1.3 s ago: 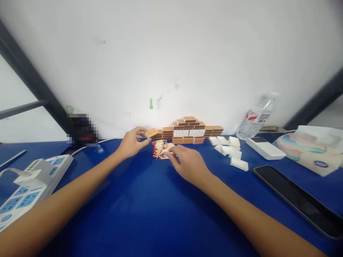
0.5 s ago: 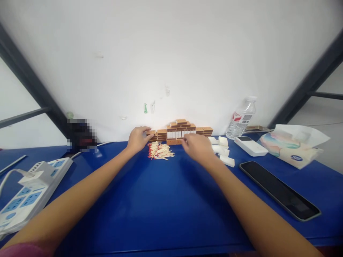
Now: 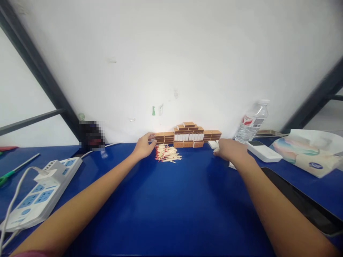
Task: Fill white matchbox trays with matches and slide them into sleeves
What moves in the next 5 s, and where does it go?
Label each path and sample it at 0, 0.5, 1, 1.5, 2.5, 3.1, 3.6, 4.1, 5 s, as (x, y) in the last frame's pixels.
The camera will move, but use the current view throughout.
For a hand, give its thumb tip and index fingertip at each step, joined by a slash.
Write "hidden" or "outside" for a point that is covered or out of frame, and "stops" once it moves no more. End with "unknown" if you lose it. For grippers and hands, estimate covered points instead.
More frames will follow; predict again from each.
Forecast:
white matchbox tray: (216, 146) (166, 168) (163, 176) stops
red-tipped match: hidden hidden hidden (169, 159) (162, 177) stops
red-tipped match: hidden hidden hidden hidden (172, 161) (167, 162) (164, 173) stops
left hand: (155, 140)/(156, 135) (159, 176)/(160, 163) (162, 182)/(163, 174) (162, 181)/(163, 172) (162, 181)/(163, 173) stops
right hand: (217, 152)/(219, 147) (176, 169)/(174, 172) (174, 162)/(175, 161) (176, 159)/(179, 162) (173, 159)/(179, 163) (172, 164)/(174, 167) (170, 174)/(172, 177) (173, 162)/(174, 163) (181, 158)/(183, 159)

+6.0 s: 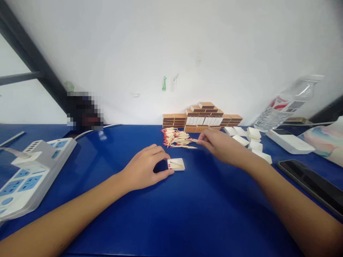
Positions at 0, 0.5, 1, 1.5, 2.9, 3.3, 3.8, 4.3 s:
small bunch of red-tipped matches: (191, 141) (174, 162) (176, 164) (173, 166) (176, 166) (176, 166) (176, 166) hidden
small bunch of red-tipped matches: hidden hidden hidden hidden (181, 145) (185, 147) (185, 148) (175, 165)
right hand: (198, 141)/(201, 144) (183, 160)/(184, 163) (180, 162)/(183, 166) (175, 165)/(177, 167) (187, 147)/(190, 151) (193, 147)/(195, 148) (193, 148)/(195, 153) (178, 164)/(181, 165)

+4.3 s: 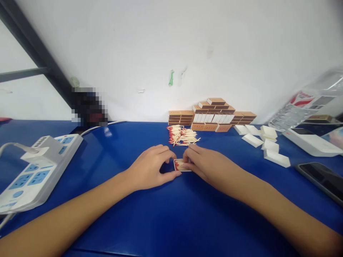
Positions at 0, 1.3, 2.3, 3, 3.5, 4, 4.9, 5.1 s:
small bunch of red-tipped matches: hidden (187, 143) (185, 158) (189, 158) (187, 156) (185, 159) (186, 155) (186, 156)
right hand: (184, 163)/(187, 164) (191, 145)/(195, 147) (192, 159)/(197, 163) (193, 152)/(198, 155) (195, 159)/(201, 164) (190, 159)/(192, 161) (188, 154)/(196, 158) (188, 156)/(193, 163)

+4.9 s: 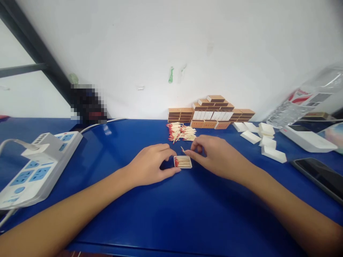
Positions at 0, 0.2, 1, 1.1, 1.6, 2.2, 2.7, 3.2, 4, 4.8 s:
small bunch of red-tipped matches: (185, 152) (186, 153) (182, 160) (182, 162) (181, 160) hidden hidden hidden hidden hidden
right hand: (188, 150)/(195, 154) (187, 153)/(193, 160) (186, 156)/(190, 160) (188, 154)/(188, 158) (191, 149)/(194, 153) (195, 139)/(198, 143) (195, 140)/(199, 144) (197, 138)/(200, 139) (185, 135)/(187, 135) (184, 137)/(186, 138)

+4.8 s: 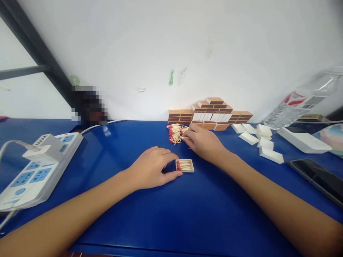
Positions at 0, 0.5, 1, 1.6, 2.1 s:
white matchbox tray: (185, 166) (179, 158) (179, 158) (180, 160) (181, 162)
small bunch of red-tipped matches: (183, 136) (186, 137) (178, 156) (180, 158) (180, 160)
left hand: (182, 174)/(178, 164) (176, 164)/(174, 156) (177, 165)/(174, 158) (178, 167)/(175, 159) (178, 169)/(175, 161)
right hand: (184, 138)/(186, 139) (187, 138)/(188, 139) (180, 157)/(180, 161) (184, 157)/(186, 161) (184, 155)/(184, 159)

